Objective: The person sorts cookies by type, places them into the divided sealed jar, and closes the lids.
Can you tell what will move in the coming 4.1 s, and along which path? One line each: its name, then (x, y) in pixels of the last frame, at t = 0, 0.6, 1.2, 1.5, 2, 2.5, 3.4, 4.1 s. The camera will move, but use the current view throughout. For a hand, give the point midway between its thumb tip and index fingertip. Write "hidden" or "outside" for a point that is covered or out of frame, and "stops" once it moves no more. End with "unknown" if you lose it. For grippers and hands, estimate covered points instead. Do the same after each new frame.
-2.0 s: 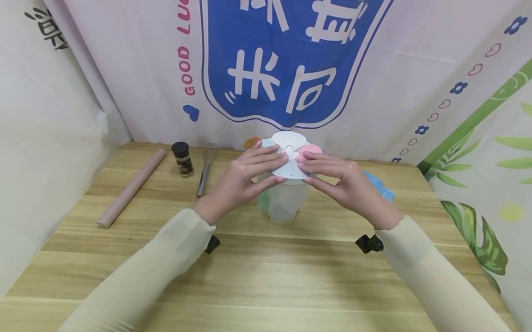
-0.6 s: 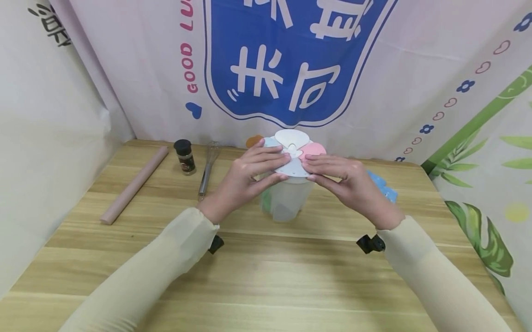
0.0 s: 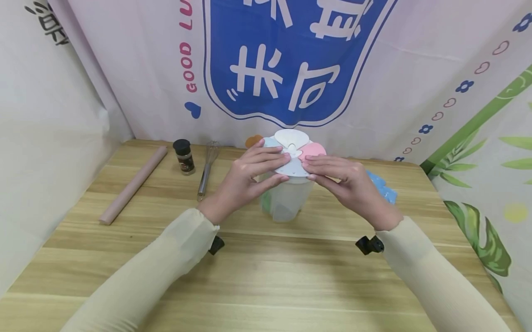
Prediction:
gray-blue hinged jar lid flap: (293, 168) (293, 166) (293, 163) (293, 161) (294, 157) (293, 153) (295, 148) (296, 148)
left hand: (280, 170) (281, 170) (281, 169) (281, 167) (280, 164) (279, 160) stops
right hand: (300, 174) (301, 171) (302, 169) (302, 166) (302, 160) (302, 153) (303, 147) (328, 152)

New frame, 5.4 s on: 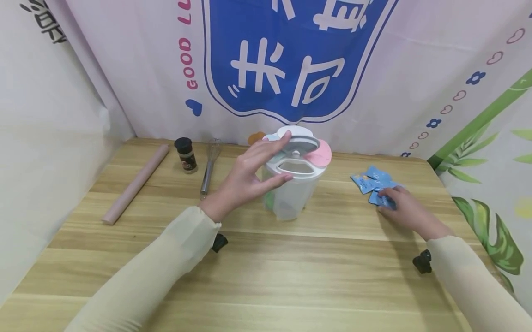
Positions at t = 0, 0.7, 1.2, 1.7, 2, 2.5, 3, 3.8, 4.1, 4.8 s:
blue cookie packet: (378, 199) (378, 200) (380, 204) (384, 207) (386, 205) (383, 200) (376, 182) (355, 162) (340, 158) (310, 156)
right hand: (370, 201) (370, 201) (374, 200) (377, 202) (379, 199) (373, 194) (370, 181) (354, 158) (340, 153) (315, 155)

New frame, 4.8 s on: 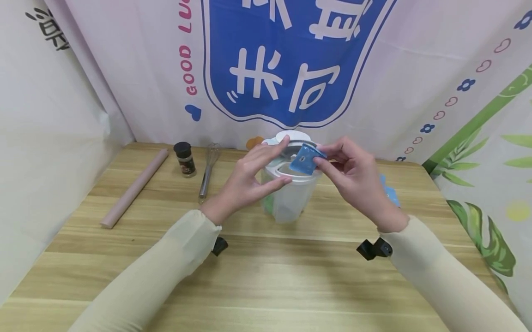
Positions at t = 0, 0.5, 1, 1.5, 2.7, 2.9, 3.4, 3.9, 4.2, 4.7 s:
blue cookie packet: (307, 160) (298, 172) (284, 209) stops
right hand: (311, 158) (299, 171) (297, 178) (297, 178) (377, 186) (382, 192) (385, 192) (385, 192) (389, 196) (390, 197)

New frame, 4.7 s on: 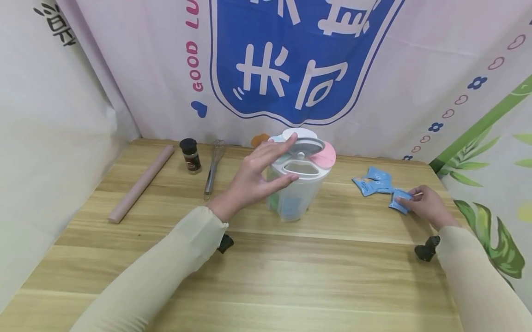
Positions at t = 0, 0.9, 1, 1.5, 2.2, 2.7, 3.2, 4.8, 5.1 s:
blue cookie packet: (401, 201) (407, 200) (407, 197) (391, 181) (356, 153) (320, 152) (306, 167) (291, 206) (291, 206)
right hand: (396, 197) (403, 194) (402, 192) (386, 175) (355, 148) (326, 149) (308, 166) (302, 175) (320, 170)

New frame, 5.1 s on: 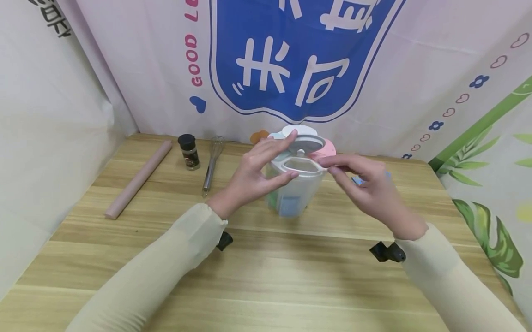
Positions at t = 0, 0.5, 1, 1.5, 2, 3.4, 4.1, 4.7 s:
blue cookie packet with biscuit picture: (363, 185) (363, 185) (363, 185) (360, 184) (359, 185) (361, 184) (362, 175) (362, 163)
right hand: (320, 168) (365, 155) (361, 173) (355, 177) (352, 179) (355, 180) (356, 171) (358, 160)

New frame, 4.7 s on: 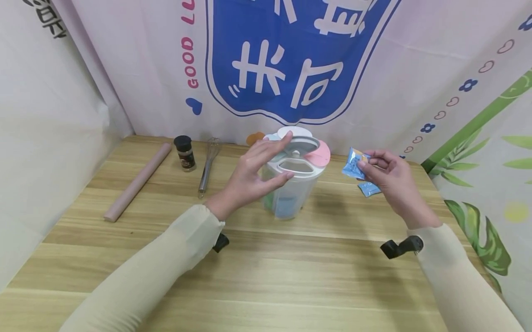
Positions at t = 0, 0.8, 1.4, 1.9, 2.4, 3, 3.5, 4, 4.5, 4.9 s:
blue cookie packet with biscuit picture: (356, 164) (327, 155) (304, 159) (295, 167) (291, 183) (287, 201) stops
right hand: (352, 161) (328, 152) (308, 158) (296, 170) (296, 171) (308, 167) (360, 157) (376, 184) (371, 187) (372, 187)

